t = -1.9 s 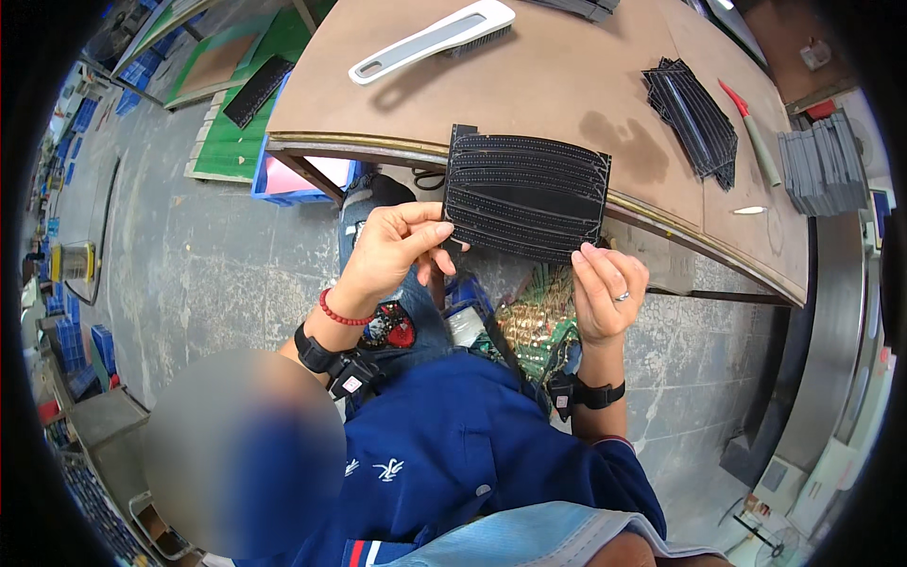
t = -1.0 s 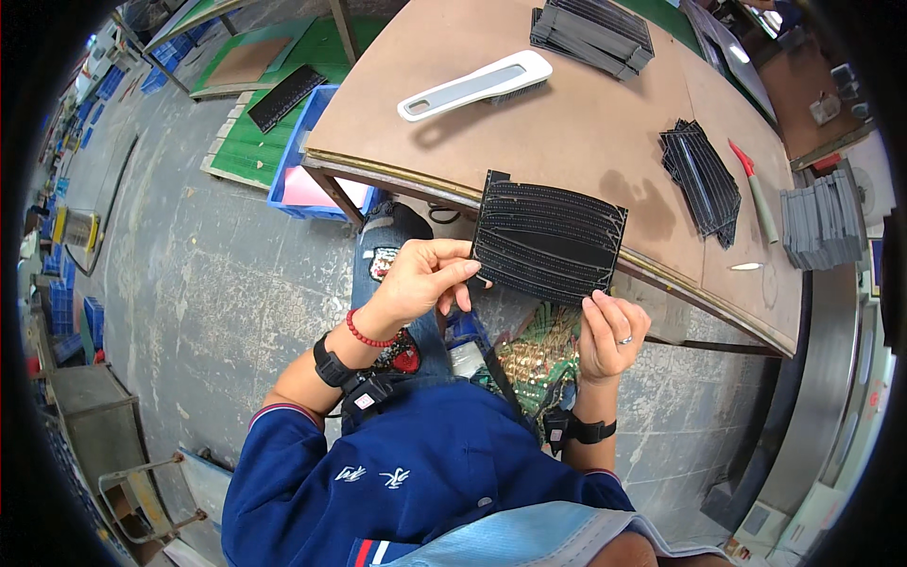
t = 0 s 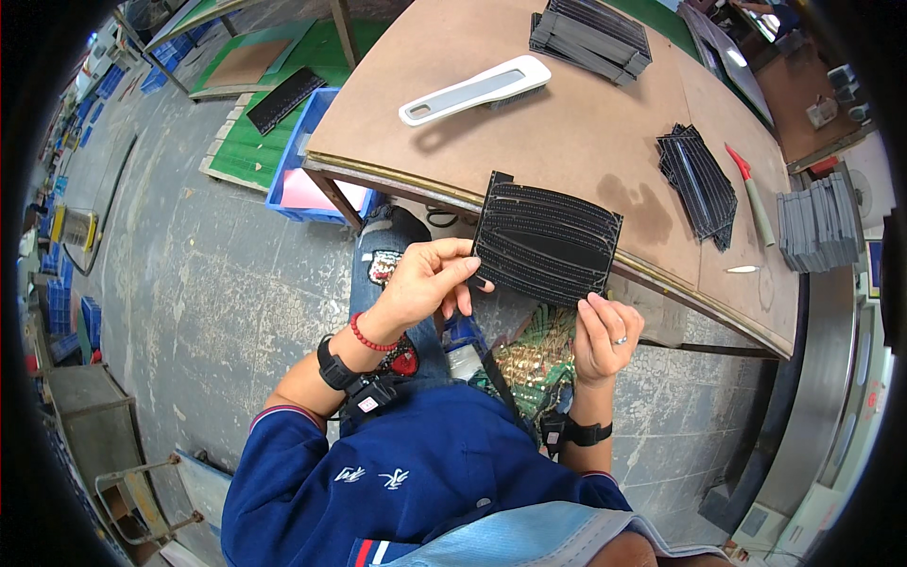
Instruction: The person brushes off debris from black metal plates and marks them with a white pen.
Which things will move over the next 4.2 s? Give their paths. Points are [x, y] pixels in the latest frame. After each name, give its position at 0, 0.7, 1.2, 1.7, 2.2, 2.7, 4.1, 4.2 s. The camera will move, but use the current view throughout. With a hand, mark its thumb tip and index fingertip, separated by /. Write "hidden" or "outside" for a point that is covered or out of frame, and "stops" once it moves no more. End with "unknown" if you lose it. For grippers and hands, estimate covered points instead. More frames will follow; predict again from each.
white pen: [743, 269] [743, 269] [736, 249] [665, 287] [658, 282] [648, 279] [601, 259] [613, 259]
left hand: [478, 262]/[493, 263] [487, 251]/[500, 267] [491, 255]/[503, 271] [493, 260]/[502, 277] [494, 266]/[503, 280] [495, 265]/[504, 277] [502, 271]/[505, 291] [502, 270]/[505, 290]
right hand: [583, 312]/[587, 307] [753, 280]/[761, 254] [756, 268]/[759, 258] [620, 273]/[624, 264] [609, 260]/[612, 254] [596, 258]/[598, 247] [541, 247]/[541, 238] [556, 247]/[556, 240]

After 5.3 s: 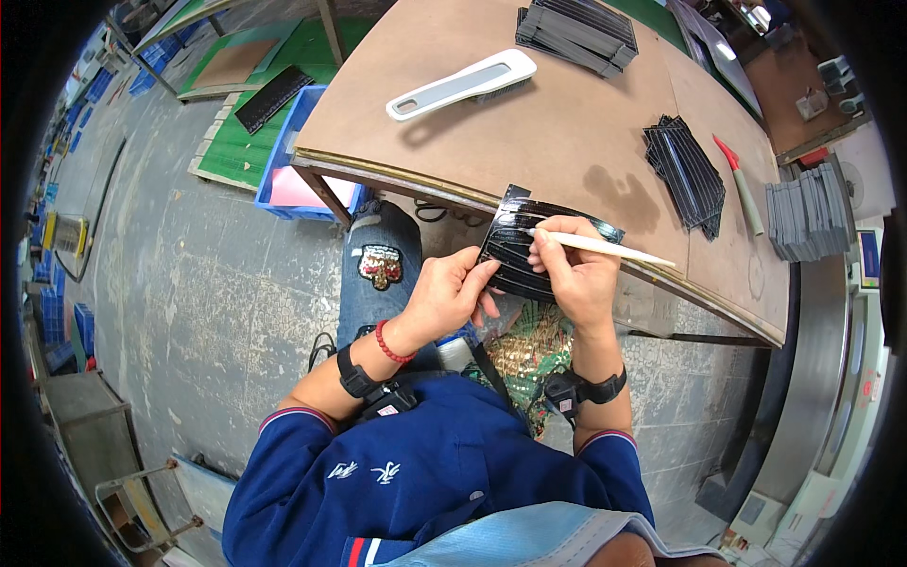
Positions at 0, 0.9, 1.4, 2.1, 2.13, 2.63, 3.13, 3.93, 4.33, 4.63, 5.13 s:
black slotted metal plate: [541, 244] [532, 235] [526, 233] [521, 234] [521, 234] [521, 233] [521, 233] [521, 234] [517, 229] [522, 225] [521, 236]
white pen: [598, 247] [672, 286] [633, 293] [657, 290] [657, 286] [644, 260] [633, 256] [592, 252] [575, 247] [559, 247] [607, 250]
left hand: [495, 265]/[499, 282] [466, 246]/[481, 262] [461, 245]/[480, 261] [466, 249]/[481, 263] [465, 249]/[480, 263] [463, 249]/[478, 265] [464, 249]/[477, 266] [470, 251]/[483, 266] stops
right hand: [540, 236]/[541, 233] [644, 242]/[643, 224] [610, 247]/[622, 226] [629, 250]/[626, 231] [627, 249]/[622, 232] [601, 234]/[596, 240] [586, 232]/[584, 239] [532, 230]/[533, 233] [515, 229]/[516, 230] [500, 231]/[499, 231] [553, 230]/[550, 229]

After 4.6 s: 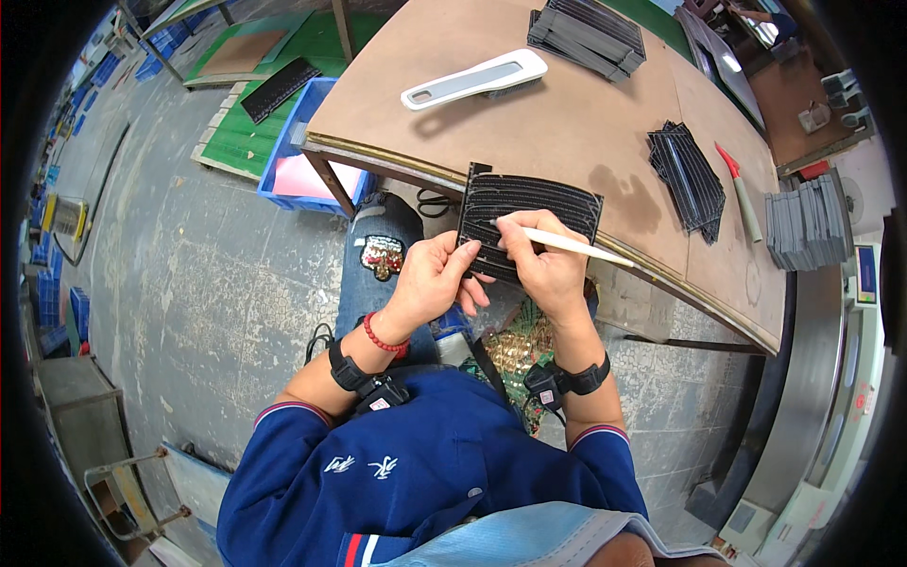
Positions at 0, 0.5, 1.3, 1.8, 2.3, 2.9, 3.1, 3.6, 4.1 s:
black slotted metal plate: [527, 220] [526, 230] [530, 233] [530, 233] [530, 230] [539, 226] [527, 198] [526, 237] [494, 286]
white pen: [564, 242] [610, 247] [640, 268] [629, 263] [578, 254] [661, 290] [692, 310] [662, 323] [599, 304]
left hand: [479, 245]/[485, 263] [479, 244]/[486, 261] [475, 243]/[485, 262] [475, 243]/[486, 260] [482, 248]/[488, 265] [471, 242]/[488, 254] [467, 215]/[480, 228] [469, 231]/[467, 257] [461, 232]/[462, 222]
right hand: [507, 224]/[505, 225] [559, 225]/[555, 225] [600, 240]/[597, 244] [586, 237]/[584, 240] [525, 231]/[524, 230] [641, 262]/[636, 251] [689, 287]/[677, 274] [649, 264]/[652, 248] [553, 273]/[560, 258]

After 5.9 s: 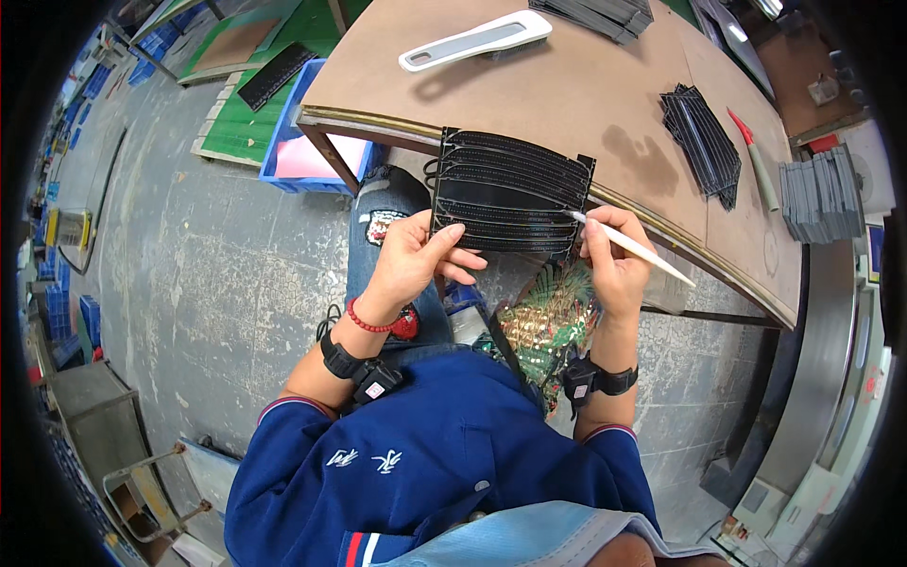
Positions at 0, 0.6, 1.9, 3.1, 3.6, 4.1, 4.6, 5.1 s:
white pen: [633, 248] [635, 247] [542, 264] [573, 268] [590, 275] [638, 270] [631, 228] [627, 225]
right hand: [590, 225]/[589, 220] [598, 232]/[601, 216] [523, 228]/[519, 212] [553, 232]/[554, 216] [576, 238]/[579, 225] [599, 241]/[601, 234] [589, 210]/[586, 209] [585, 206]/[581, 207]

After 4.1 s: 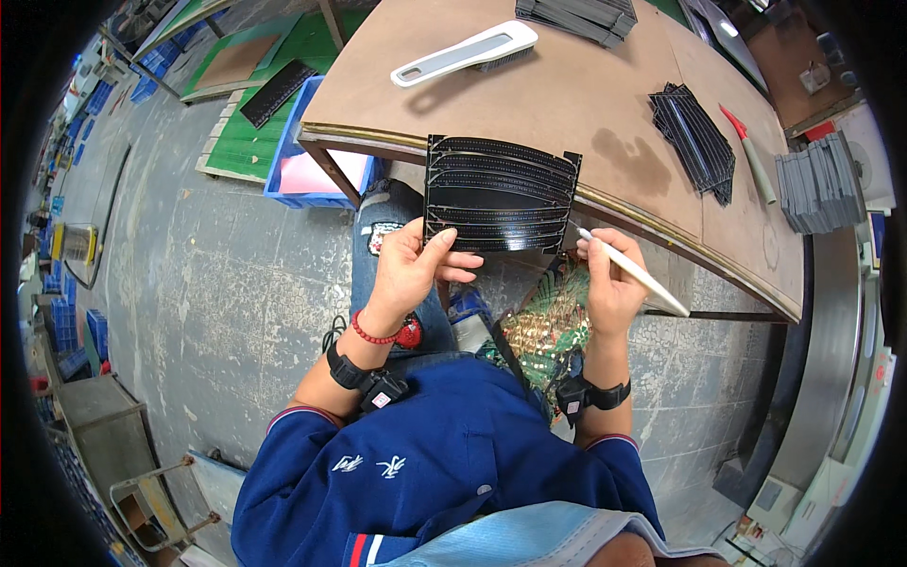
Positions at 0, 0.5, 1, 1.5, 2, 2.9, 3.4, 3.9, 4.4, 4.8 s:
black slotted metal plate: [500, 196] [500, 196] [501, 196] [501, 194] [502, 194] [507, 193] [508, 194] [462, 124] [465, 116] [483, 160]
white pen: [633, 269] [624, 228] [621, 225] [615, 225] [590, 226] [538, 228] [528, 233] [661, 260] [674, 256] [655, 181]
left hand: [451, 233]/[462, 232] [451, 234]/[463, 229] [450, 232]/[464, 226] [451, 231]/[463, 226] [453, 233]/[465, 227] [461, 240]/[474, 241] [462, 244]/[469, 249] [425, 200]/[441, 192] [419, 180]/[435, 184] [436, 209]/[448, 215]
right hand: [594, 243]/[595, 236] [583, 213]/[580, 213] [578, 209]/[575, 211] [570, 209]/[567, 210] [542, 211]/[540, 211] [486, 218]/[487, 216] [473, 222]/[473, 219] [635, 228]/[630, 220] [650, 219]/[649, 209] [675, 165]/[675, 147]

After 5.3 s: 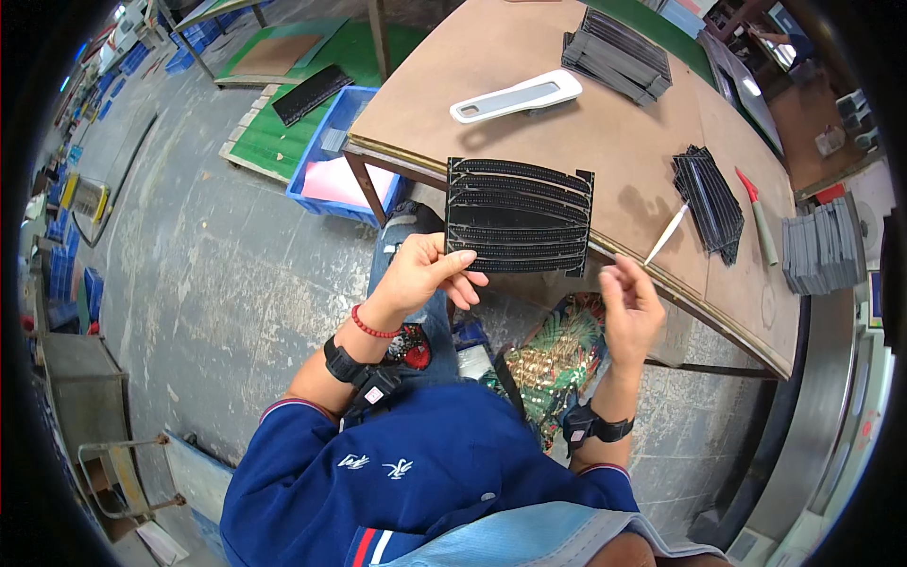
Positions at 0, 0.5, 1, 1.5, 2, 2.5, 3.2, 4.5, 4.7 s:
black slotted metal plate: [519, 215] [517, 222] [694, 223] [717, 184] [702, 195] stops
white pen: [667, 234] [667, 234] [667, 234] [667, 234] [667, 234] [667, 237] [752, 279] [752, 262] [752, 257]
black slotted metal plate: [624, 45] [624, 45] [624, 45] [624, 45] [624, 45] [624, 45] [624, 45] [623, 44] [632, 126]
left hand: [471, 255]/[476, 268] [470, 258]/[475, 271] [463, 260]/[479, 247] [410, 188]/[423, 182] [415, 81]/[422, 74] [428, 86]/[423, 83] [429, 91]/[426, 87] [456, 98]/[452, 93] [456, 97]/[452, 92]
right hand: [606, 279]/[621, 259] [578, 281]/[576, 268] [651, 295]/[657, 285] [718, 273]/[712, 272] [706, 267]/[713, 254] [648, 260]/[649, 246] [750, 291]/[753, 280] [677, 112]/[676, 106] [683, 188]/[684, 175]

